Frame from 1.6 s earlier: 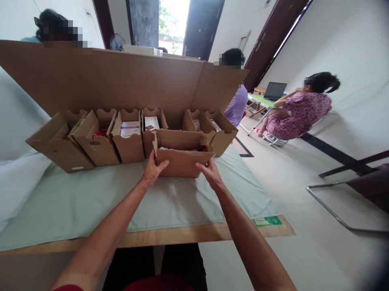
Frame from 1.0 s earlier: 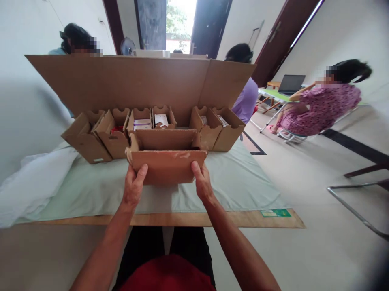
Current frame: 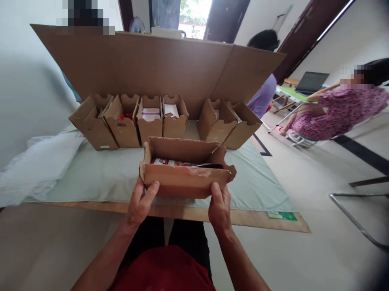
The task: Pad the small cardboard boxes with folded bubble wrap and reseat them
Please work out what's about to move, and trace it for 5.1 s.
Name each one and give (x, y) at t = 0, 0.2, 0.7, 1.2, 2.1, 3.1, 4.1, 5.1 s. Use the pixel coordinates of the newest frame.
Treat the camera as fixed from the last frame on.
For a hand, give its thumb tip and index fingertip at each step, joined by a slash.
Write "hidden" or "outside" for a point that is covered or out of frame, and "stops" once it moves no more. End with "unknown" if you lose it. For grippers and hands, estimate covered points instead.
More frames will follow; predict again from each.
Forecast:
small cardboard box with red and white packets: (185, 169) (186, 164) (186, 169) (212, 165) (200, 134) (195, 116) stops
small cardboard box with white carton: (174, 117) (174, 117) (174, 117) (174, 117) (174, 117) (174, 117) (206, 168) (205, 154)
left hand: (153, 180)/(149, 165) (159, 161)/(160, 151) (169, 189)/(158, 173) (199, 185)/(191, 162) (185, 145)/(182, 138) (184, 158)/(184, 151) (170, 173)/(168, 162) (180, 171)/(173, 155)
right hand: (211, 179)/(207, 169) (203, 191)/(212, 174) (206, 192)/(207, 171) (213, 191)/(212, 186) (206, 158)/(217, 148) (190, 140)/(189, 131) (249, 187)/(249, 184) (221, 173)/(223, 165)

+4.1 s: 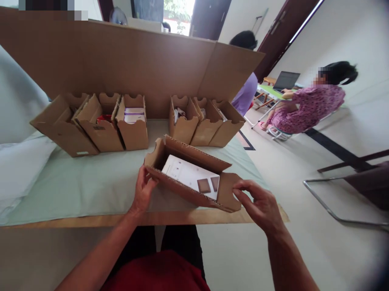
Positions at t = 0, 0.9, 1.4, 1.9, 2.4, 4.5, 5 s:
small cardboard box with white carton: (190, 175) (190, 158) (192, 158) (194, 158) (193, 159) (205, 142) (205, 142)
left hand: (156, 179)/(153, 167) (168, 174)/(159, 158) (166, 173)/(158, 160) (166, 174)/(161, 161) (166, 174)/(161, 162) (40, 190)/(29, 178) (31, 185)/(32, 179)
right hand: (234, 189)/(234, 186) (208, 175)/(209, 166) (196, 156)/(188, 145) (192, 159)/(186, 149) (187, 157)/(180, 149) unknown

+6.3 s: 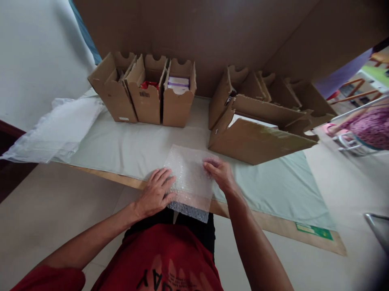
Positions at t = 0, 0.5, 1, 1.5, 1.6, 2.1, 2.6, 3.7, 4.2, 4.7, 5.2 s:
bubble wrap sheet: (188, 182) (179, 174) (182, 167) (182, 167) (182, 167) (182, 167) (182, 167) (188, 170) (186, 170) (185, 167) (184, 166)
bubble wrap sheet: (61, 128) (61, 128) (62, 125) (61, 121) (68, 129) (173, 171) (187, 181) (186, 173) (185, 172) (184, 171) (184, 166)
left hand: (174, 193)/(176, 179) (165, 177)/(165, 165) (79, 132)/(79, 130) (63, 131)/(71, 128) (82, 148)/(90, 145) (171, 194)/(177, 185) (165, 164)/(165, 157) (163, 161)/(164, 148) (162, 161)/(163, 150) (163, 162)/(164, 152) (164, 135)/(180, 144)
right hand: (203, 160)/(202, 161) (192, 166)/(193, 158) (193, 167)/(193, 159) (193, 165)/(193, 160) (193, 163)/(192, 157) (186, 169)/(184, 167) (205, 161)/(204, 167) (209, 158)/(208, 163) (205, 163)/(210, 168) (204, 165)/(209, 168) (170, 154)/(175, 134)

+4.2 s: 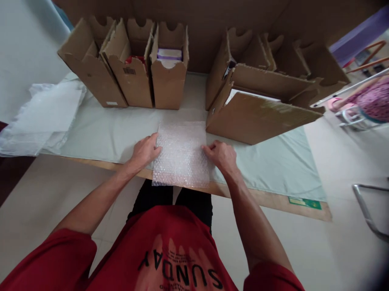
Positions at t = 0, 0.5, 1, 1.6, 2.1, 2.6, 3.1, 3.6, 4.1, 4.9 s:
bubble wrap sheet: (182, 154) (181, 151) (175, 148) (187, 161) (187, 161) (186, 161) (187, 161) (185, 159) (176, 156) (177, 150)
bubble wrap sheet: (181, 156) (179, 155) (149, 147) (184, 162) (188, 163) (187, 163) (188, 163) (188, 161) (178, 158) (177, 150)
left hand: (158, 147)/(158, 136) (158, 148)/(159, 137) (155, 117)/(174, 127) (159, 141)/(159, 134) (163, 136)/(164, 136) (160, 137)/(161, 137) (167, 150)/(169, 137) (168, 188)/(179, 183) (151, 174)/(160, 173) (157, 154)/(155, 155)
right hand: (202, 146)/(207, 151) (201, 147)/(205, 150) (160, 137)/(165, 114) (211, 154)/(213, 150) (207, 150)/(206, 149) (205, 149)/(204, 150) (206, 164)/(208, 155) (202, 191)/(198, 178) (188, 184)/(183, 182) (196, 164)/(197, 169)

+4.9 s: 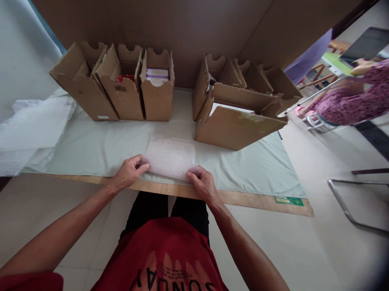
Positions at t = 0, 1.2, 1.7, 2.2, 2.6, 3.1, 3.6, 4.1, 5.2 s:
bubble wrap sheet: (170, 159) (174, 158) (171, 158) (169, 163) (167, 162) (167, 172) (167, 170) (168, 170) (177, 162)
bubble wrap sheet: (170, 159) (174, 158) (171, 158) (169, 163) (167, 162) (167, 172) (167, 170) (168, 170) (177, 162)
left hand: (149, 164)/(148, 166) (152, 157)/(149, 153) (151, 159)/(147, 151) (149, 171)/(140, 154) (153, 171)/(139, 156) (149, 190)/(158, 168) (157, 170)/(155, 174) (156, 168)/(154, 155) (169, 179)/(177, 165)
right hand: (188, 172)/(189, 177) (190, 164)/(196, 153) (187, 163)/(184, 164) (160, 189)/(161, 173) (160, 182)/(158, 175) (180, 185)/(174, 185) (181, 173)/(188, 181) (180, 172)/(184, 164) (185, 164)/(194, 155)

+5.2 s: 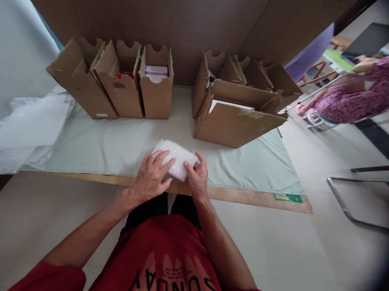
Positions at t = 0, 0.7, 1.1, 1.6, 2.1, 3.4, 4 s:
small cardboard box with white carton: (237, 114) (237, 114) (237, 114) (237, 114) (237, 114) (237, 114) (243, 119)
bubble wrap sheet: (176, 159) (173, 164) (173, 163) (171, 161) (180, 164) (209, 166) (286, 100)
bubble wrap sheet: (176, 159) (173, 164) (173, 163) (171, 161) (180, 164) (209, 166) (286, 100)
left hand: (168, 177)/(176, 163) (162, 176)/(173, 168) (165, 168)/(166, 161) (163, 162)/(158, 152) (169, 172)/(174, 152) (204, 171)/(200, 161) (235, 117)/(242, 109)
right hand: (184, 161)/(193, 153) (185, 176)/(180, 160) (178, 167)/(178, 159) (176, 161)/(179, 149) (178, 172)/(180, 149) (223, 165)/(228, 168) (292, 97)/(296, 98)

